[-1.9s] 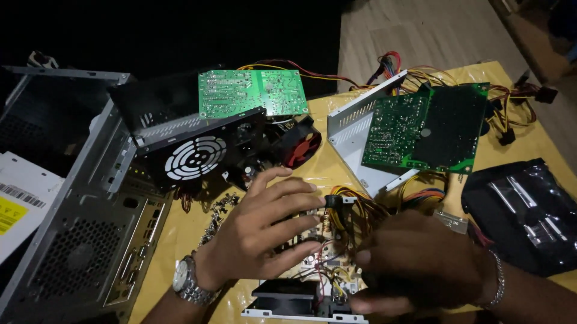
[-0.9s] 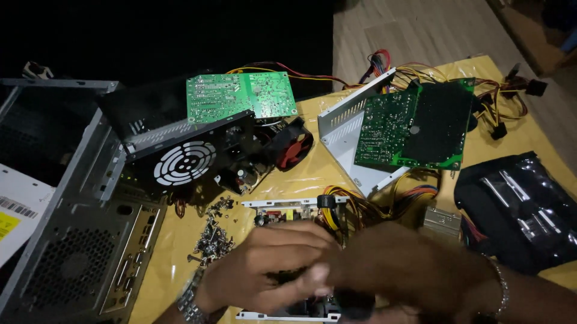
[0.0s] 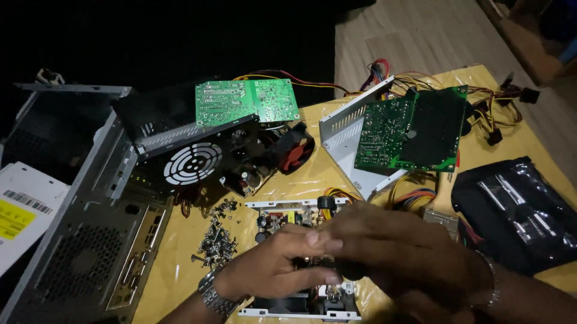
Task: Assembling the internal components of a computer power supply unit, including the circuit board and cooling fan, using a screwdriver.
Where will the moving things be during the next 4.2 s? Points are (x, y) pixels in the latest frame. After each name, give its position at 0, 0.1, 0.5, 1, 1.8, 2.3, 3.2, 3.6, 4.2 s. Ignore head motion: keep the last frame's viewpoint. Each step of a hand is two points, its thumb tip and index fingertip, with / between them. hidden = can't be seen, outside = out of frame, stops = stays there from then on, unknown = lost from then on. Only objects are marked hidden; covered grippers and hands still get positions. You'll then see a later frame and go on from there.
green-handled screwdriver: (350, 268) (355, 275) (345, 270) (353, 269) (346, 259) (354, 244) (351, 254) (348, 259) (342, 261)
left hand: (337, 280)/(342, 264) (342, 281)/(346, 273) (343, 284)/(352, 268) (346, 283)/(341, 276) (340, 281)/(352, 266) (331, 272)/(351, 252) (328, 271)/(337, 240) (335, 281)/(340, 249) (334, 279)/(343, 252)
right hand: (406, 299)/(329, 246) (347, 304)/(338, 262) (361, 287)/(330, 249) (352, 296)/(335, 253) (347, 271)/(343, 236) (347, 264)/(361, 224) (373, 257)/(349, 224) (357, 271)/(344, 237) (350, 311)/(338, 243)

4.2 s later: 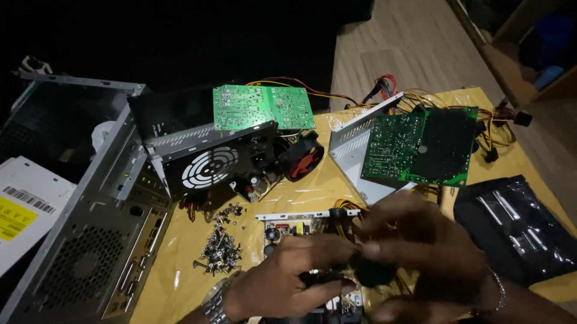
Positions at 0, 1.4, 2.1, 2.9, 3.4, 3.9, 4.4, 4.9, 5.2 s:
green-handled screwdriver: (371, 269) (365, 277) (441, 243) (428, 229) (395, 229) (387, 222) (384, 223) (386, 210) (381, 203)
left hand: (354, 287)/(364, 261) (355, 292)/(365, 265) (353, 293)/(367, 260) (231, 261)/(237, 255) (227, 255)/(226, 244) (306, 247)/(307, 232) (342, 223)/(347, 211) (342, 223)/(351, 209) (341, 223)/(353, 207)
right hand: (380, 319)/(367, 251) (365, 290)/(352, 254) (478, 254)/(548, 196) (430, 234)/(469, 213) (374, 231)/(395, 228) (371, 222)/(382, 227) (366, 239)/(395, 212) (368, 207)/(363, 203) (360, 210)/(379, 183)

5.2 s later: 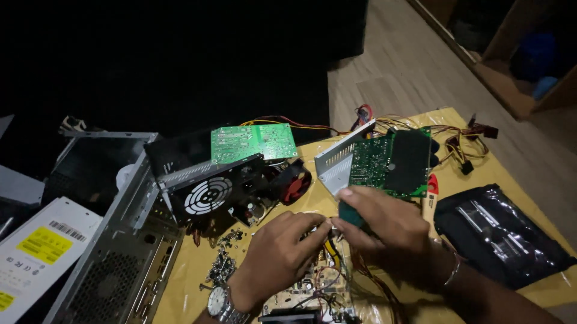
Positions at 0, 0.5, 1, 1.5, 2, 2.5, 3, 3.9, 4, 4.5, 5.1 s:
green-handled screwdriver: (350, 214) (351, 220) (350, 215) (348, 224) (346, 224) (344, 225) (346, 219) (345, 226) (348, 222) (347, 223) (357, 234)
right hand: (334, 222)/(345, 197) (335, 243)/(344, 198) (351, 224)/(339, 201) (353, 233)/(341, 212) (353, 233)/(340, 214) (348, 235)/(344, 216) (354, 225)/(347, 207) (342, 243)/(344, 208) (359, 228)/(347, 202) (342, 241)/(346, 202) (360, 245)/(367, 213)

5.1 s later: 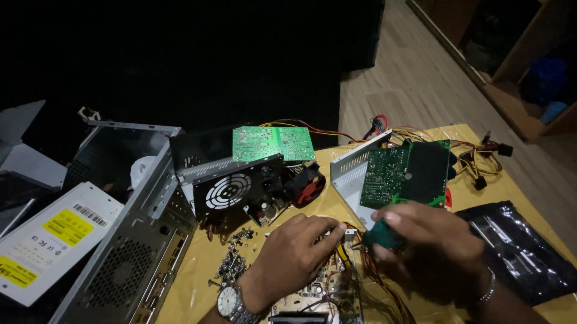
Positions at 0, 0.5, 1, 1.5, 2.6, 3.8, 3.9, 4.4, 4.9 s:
right hand: (378, 249)/(389, 216) (365, 246)/(375, 218) (368, 249)/(375, 219) (382, 241)/(374, 213) (382, 246)/(374, 212) (385, 252)/(384, 216) (383, 248)/(380, 218) (377, 249)/(375, 220) (378, 251)/(376, 222)

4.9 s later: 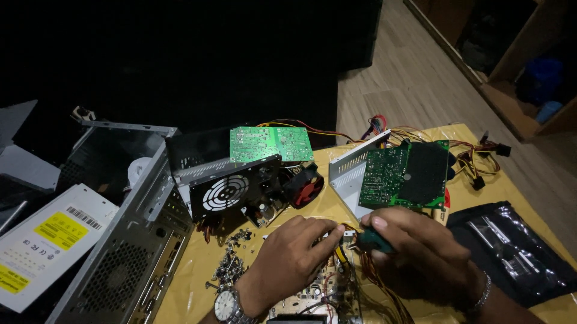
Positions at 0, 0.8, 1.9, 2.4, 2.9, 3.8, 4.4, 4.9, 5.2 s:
green-handled screwdriver: (371, 240) (370, 242) (371, 243) (384, 244) (425, 236) (434, 203) (544, 282) outside outside
left hand: (332, 242)/(344, 225) (332, 241)/(345, 222) (333, 241)/(345, 225) (334, 242)/(344, 225) (357, 276)/(350, 249) (238, 286)/(237, 274) (280, 319)/(287, 313) outside outside
right hand: (377, 254)/(376, 224) (368, 259)/(375, 226) (369, 251)/(380, 227) (396, 251)/(416, 223) (460, 239)/(503, 198) (470, 189)/(488, 167) (575, 242)/(560, 263) outside/(399, 301) outside/(351, 302)

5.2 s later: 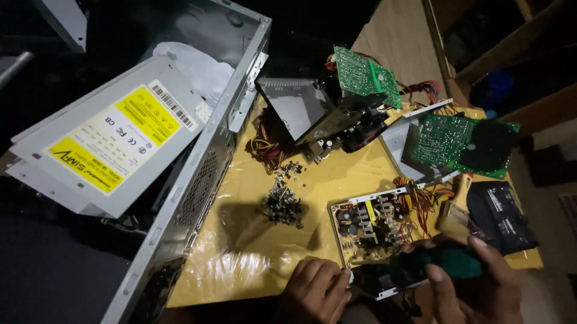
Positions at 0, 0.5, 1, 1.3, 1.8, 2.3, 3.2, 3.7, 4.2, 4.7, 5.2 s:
green-handled screwdriver: (415, 267) (413, 266) (411, 285) (405, 276) (411, 272) (413, 277) (416, 272) (417, 272) (414, 271) (423, 273) (418, 274)
left hand: (351, 283)/(346, 273) (349, 274)/(347, 269) (351, 270)/(345, 269) (350, 268)/(343, 275) (346, 292)/(347, 282) (384, 281)/(402, 251) (404, 291)/(405, 262) (407, 300)/(423, 242) (415, 295)/(393, 265) (411, 290)/(408, 266) (415, 297)/(408, 264)
right hand: (433, 267)/(473, 243) (423, 273)/(469, 248) (407, 289)/(437, 277) (415, 295)/(436, 260) (438, 281)/(444, 241) (451, 300)/(438, 242) (433, 282)/(442, 249) (422, 280)/(441, 251) (411, 288)/(441, 258) (450, 290)/(447, 252) (442, 283)/(449, 261)

